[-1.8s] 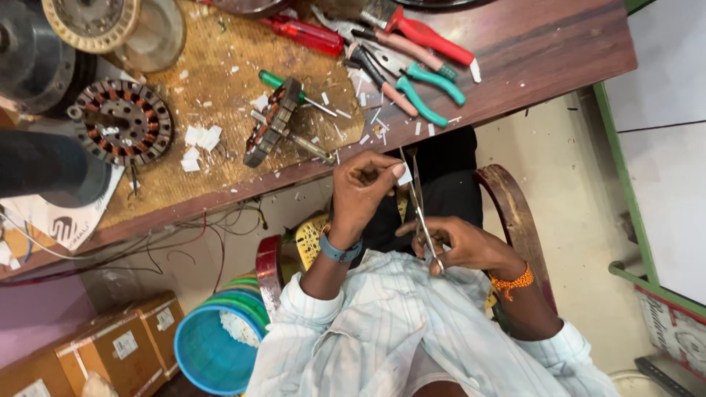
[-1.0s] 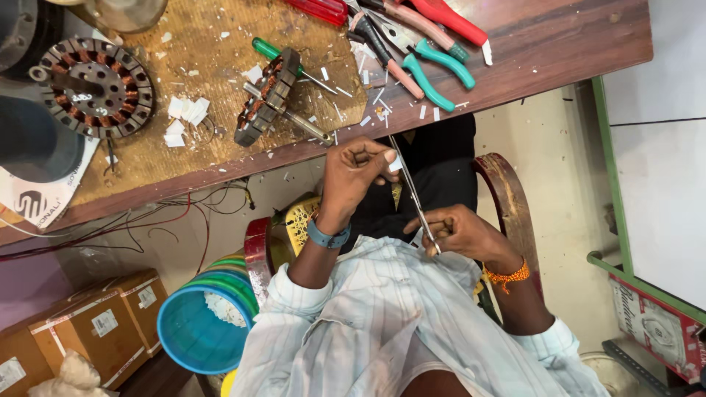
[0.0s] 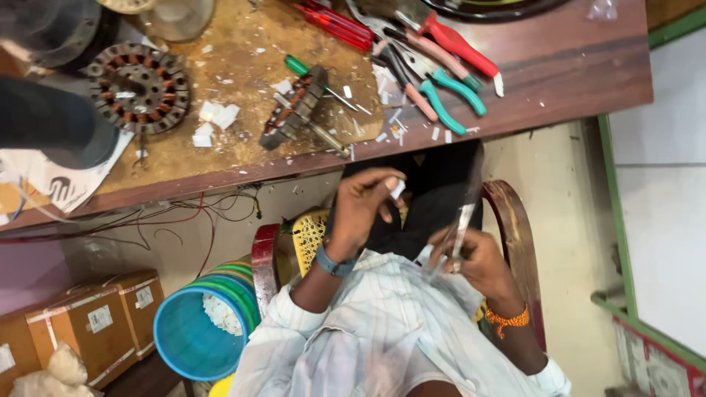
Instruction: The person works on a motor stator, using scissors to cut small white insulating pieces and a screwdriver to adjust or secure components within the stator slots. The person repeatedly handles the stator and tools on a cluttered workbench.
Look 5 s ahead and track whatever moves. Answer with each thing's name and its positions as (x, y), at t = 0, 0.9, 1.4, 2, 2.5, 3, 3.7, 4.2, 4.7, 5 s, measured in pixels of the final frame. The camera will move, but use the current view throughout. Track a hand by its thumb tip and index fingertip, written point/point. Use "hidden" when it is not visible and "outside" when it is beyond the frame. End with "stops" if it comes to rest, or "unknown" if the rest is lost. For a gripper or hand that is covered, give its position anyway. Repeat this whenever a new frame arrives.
steel scissors: (467, 213) (508, 189) (491, 187) (454, 171) (405, 205) (404, 204) (413, 211) (490, 160) (424, 213) (421, 215)
small white insulating piece: (397, 189) hidden hidden hidden (372, 162) (372, 161) (372, 163) (387, 166) (395, 174) (391, 177)
left hand: (395, 179)/(402, 175) (416, 211)/(429, 200) (397, 208)/(399, 203) (382, 172)/(387, 164) (366, 156)/(369, 156) (366, 155)/(370, 157) (367, 155)/(371, 158) (383, 165)/(377, 157) (387, 172)/(390, 169) (385, 174)/(388, 174)
right hand: (435, 263)/(432, 241) (430, 211)/(439, 196) (409, 204)/(421, 190) (407, 201)/(407, 181) (399, 269)/(382, 226) (404, 267)/(386, 231) (413, 263)/(405, 250) (408, 207)/(418, 160) (424, 271)/(409, 240) (424, 271)/(412, 249)

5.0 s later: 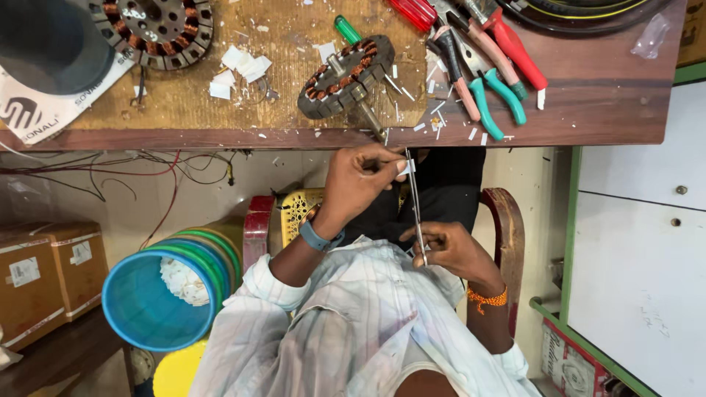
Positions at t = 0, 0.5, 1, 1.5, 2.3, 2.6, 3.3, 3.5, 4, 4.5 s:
steel scissors: (416, 208) (417, 207) (414, 209) (422, 209) (603, 85) stops
small white insulating piece: (407, 167) (409, 165) (403, 166) (413, 174) (390, 161) (409, 171) (421, 163) (419, 161) (422, 146) (415, 154)
left hand: (402, 163)/(404, 163) (403, 162)/(404, 164) (402, 161)/(402, 165) (410, 169)/(409, 173) (382, 164)/(381, 159) (406, 173)/(406, 175) (416, 159)/(418, 157) (414, 162)/(412, 161) (415, 164)/(417, 147) (415, 165)/(415, 157)
right hand: (414, 266)/(405, 242) (413, 268)/(401, 237) (411, 262)/(405, 247) (418, 268)/(411, 248) (599, 111)/(620, 85) (417, 179)/(419, 164) (431, 168)/(437, 162) (428, 163)/(429, 152) (426, 150)/(422, 147) (428, 151)/(434, 138)

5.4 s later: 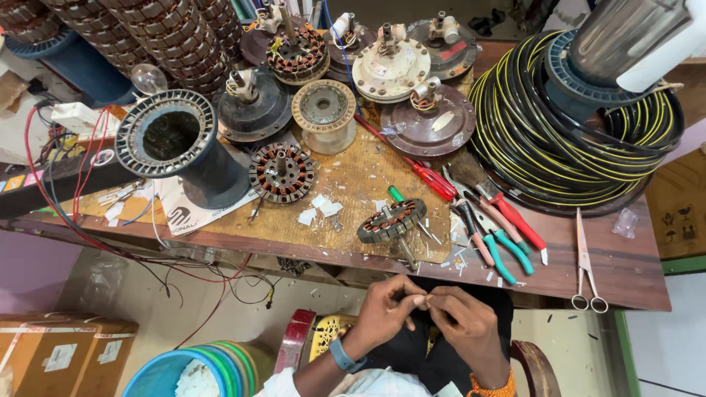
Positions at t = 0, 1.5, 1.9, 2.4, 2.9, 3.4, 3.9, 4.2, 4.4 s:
small white insulating piece: (427, 299) (433, 333) (452, 313) (480, 285) hidden hidden hidden hidden hidden
copper-wound stator with shaft: (392, 222) (392, 222) (392, 222) (396, 227) (388, 234) stops
left hand: (420, 295)/(421, 297) (429, 336)/(425, 325) (422, 305)/(418, 272) (392, 236)/(376, 190) (392, 243)/(395, 211) (393, 244)/(394, 221) stops
right hand: (431, 304)/(436, 299) (435, 332)/(440, 337) (459, 316)/(459, 313) (482, 282)/(488, 280) (412, 231)/(412, 225) (414, 235)/(414, 227) (415, 239)/(413, 233) stops

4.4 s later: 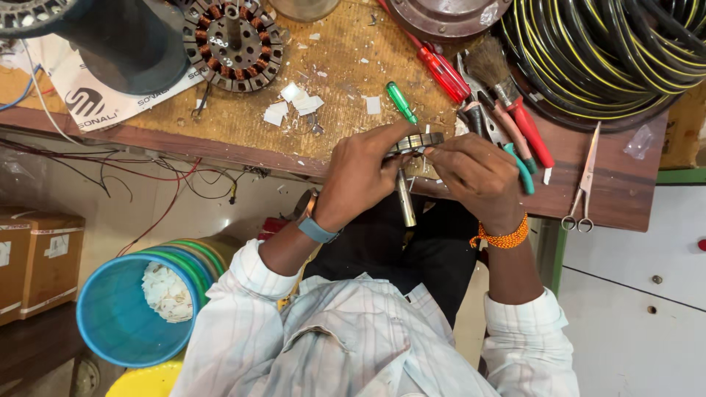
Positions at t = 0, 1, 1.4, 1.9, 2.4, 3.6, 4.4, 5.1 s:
copper-wound stator with shaft: (409, 146) (406, 138) (397, 154) (381, 161) (388, 162) (386, 157) (391, 157) (401, 155)
green-handled screwdriver: (403, 107) (403, 107) (403, 107) (403, 107) (403, 107) (403, 107) (406, 104) (555, 175)
left hand: (406, 158)/(413, 130) (401, 151)/(412, 121) (397, 165)/(416, 133) (375, 176)/(380, 143) (392, 180)/(379, 149) (389, 184)/(373, 161) (393, 178)/(385, 156) (380, 180)/(401, 152)
right hand: (433, 155)/(433, 151) (431, 153)/(422, 142) (409, 166)/(438, 134) (398, 175)/(396, 134) (407, 172)/(407, 136) (411, 181)/(413, 141) (415, 126)/(414, 97) (548, 197)/(555, 150)

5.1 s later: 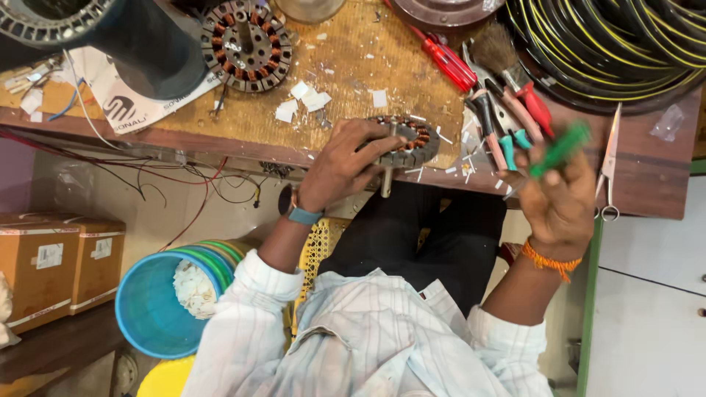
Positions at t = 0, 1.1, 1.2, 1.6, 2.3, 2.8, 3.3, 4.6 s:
copper-wound stator with shaft: (399, 142) (410, 143) (409, 146) (408, 149) (405, 150) (407, 149) (406, 143) (399, 127)
green-handled screwdriver: (555, 154) (483, 171) (483, 178) (466, 183) (444, 210) (487, 179) (475, 180) (568, 182)
left hand: (381, 169)/(399, 139) (407, 159)/(411, 127) (407, 160)/(410, 128) (405, 169)/(415, 139) (404, 170)/(411, 144) (400, 169)/(400, 98) (398, 172)/(403, 99) (383, 137)/(399, 107)
right hand: (547, 176)/(554, 130) (459, 177)/(474, 159) (462, 184)/(475, 167) (445, 184)/(457, 171) (418, 198)/(428, 187) (464, 178)/(473, 163) (447, 172)/(459, 159) (564, 179)/(556, 170)

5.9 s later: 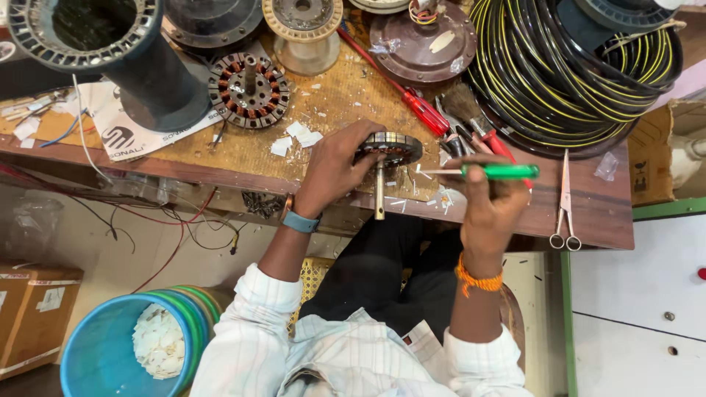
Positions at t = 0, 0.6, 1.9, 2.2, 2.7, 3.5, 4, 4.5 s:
copper-wound stator with shaft: (386, 149) (381, 150) (383, 152) (382, 154) (380, 154) (382, 153) (384, 164) (391, 165)
green-handled screwdriver: (485, 172) (432, 138) (456, 159) (443, 164) (417, 201) (412, 121) stops
left hand: (382, 155)/(380, 128) (384, 165)/(384, 129) (383, 163)/(377, 137) (382, 165)/(380, 140) (375, 164)/(376, 137) (363, 167)/(372, 142) (367, 173)/(380, 146) (375, 176)/(402, 153)
right hand: (475, 166)/(468, 158) (409, 137)/(414, 129) (449, 159)/(445, 149) (424, 165)/(428, 153) (395, 186)/(406, 176) (435, 118)/(437, 110) (399, 178)/(402, 147) (395, 183)/(401, 146)

